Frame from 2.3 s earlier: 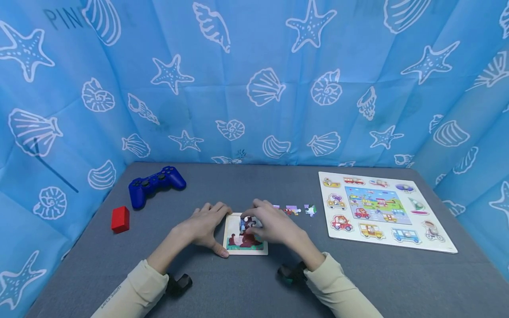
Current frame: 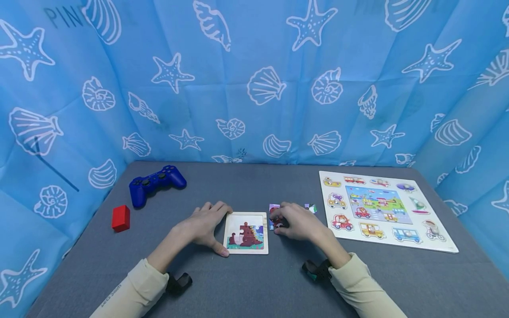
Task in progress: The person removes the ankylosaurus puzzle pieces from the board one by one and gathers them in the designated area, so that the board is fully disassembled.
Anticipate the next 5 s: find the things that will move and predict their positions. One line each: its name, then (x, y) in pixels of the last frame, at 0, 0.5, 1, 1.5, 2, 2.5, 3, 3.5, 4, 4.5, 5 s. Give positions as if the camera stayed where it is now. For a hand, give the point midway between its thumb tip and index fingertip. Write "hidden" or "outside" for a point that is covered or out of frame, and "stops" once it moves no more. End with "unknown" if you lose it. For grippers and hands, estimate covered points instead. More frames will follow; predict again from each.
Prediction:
right hand: (278, 225) (278, 225) (274, 224) (263, 224) (250, 227) (244, 232) stops

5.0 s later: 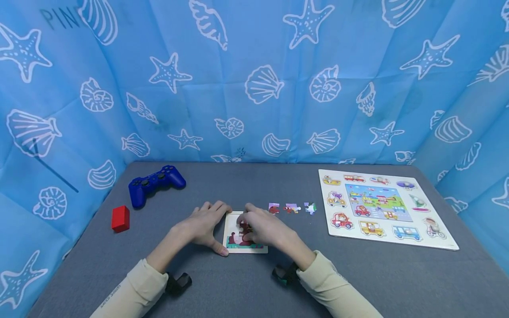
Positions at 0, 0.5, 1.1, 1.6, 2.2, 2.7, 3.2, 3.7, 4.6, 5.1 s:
dark red puzzle piece: (244, 229) (245, 229) (247, 226) (270, 221) (291, 224) stops
right hand: (246, 233) (247, 233) (248, 229) (273, 221) (295, 223) (296, 225) (296, 224) (291, 221) (260, 221) (255, 232)

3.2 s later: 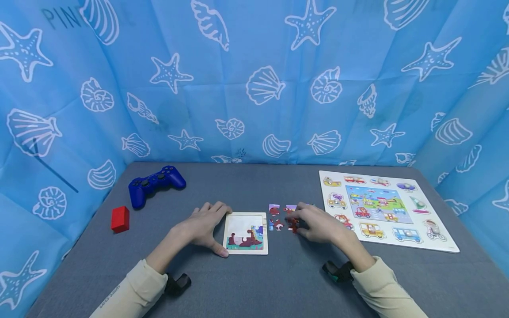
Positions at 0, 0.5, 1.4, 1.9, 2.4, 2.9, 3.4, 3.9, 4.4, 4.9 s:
blue and brown puzzle piece: (257, 231) (257, 231) (257, 231) (257, 231) (257, 231) (257, 231) (255, 229) (272, 222) (299, 219) (310, 223)
right hand: (297, 225) (291, 222) (260, 222) (255, 233) (258, 235) (258, 235) (258, 234) (276, 224) (303, 220) (312, 225)

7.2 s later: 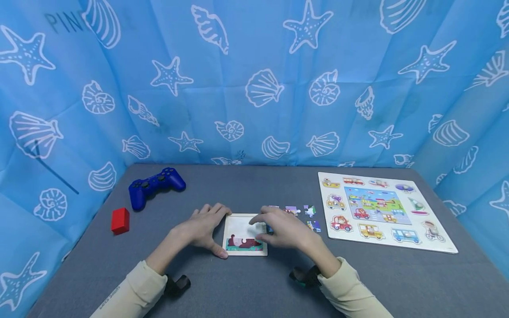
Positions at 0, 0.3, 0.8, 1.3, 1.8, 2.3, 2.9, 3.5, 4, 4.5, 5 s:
right hand: (259, 232) (245, 238) (235, 244) (234, 246) (233, 244) (235, 247) (237, 250) (236, 244) stops

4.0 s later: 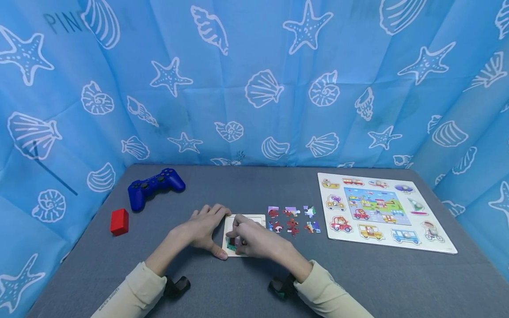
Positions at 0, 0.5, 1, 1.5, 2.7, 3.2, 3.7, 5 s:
green and maroon corner puzzle piece: (232, 245) (234, 242) (234, 243) (234, 242) (274, 246) (274, 245) (275, 245) hidden
right hand: (236, 246) (238, 246) (238, 244) (240, 242) (277, 243) (275, 247) (278, 247) (244, 253)

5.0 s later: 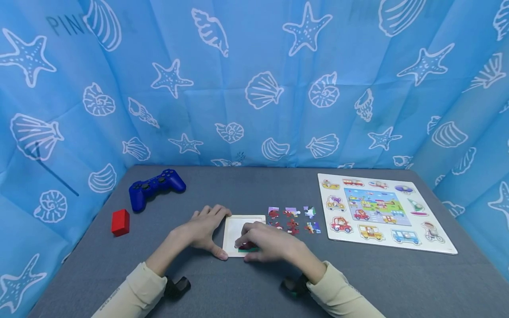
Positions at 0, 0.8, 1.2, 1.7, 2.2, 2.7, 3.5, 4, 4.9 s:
maroon, white and green puzzle piece: (244, 246) (244, 246) (243, 246) (243, 249) (244, 248) (265, 240) (293, 240) stops
right hand: (245, 254) (247, 253) (245, 252) (246, 254) (246, 251) (269, 242) (294, 243) stops

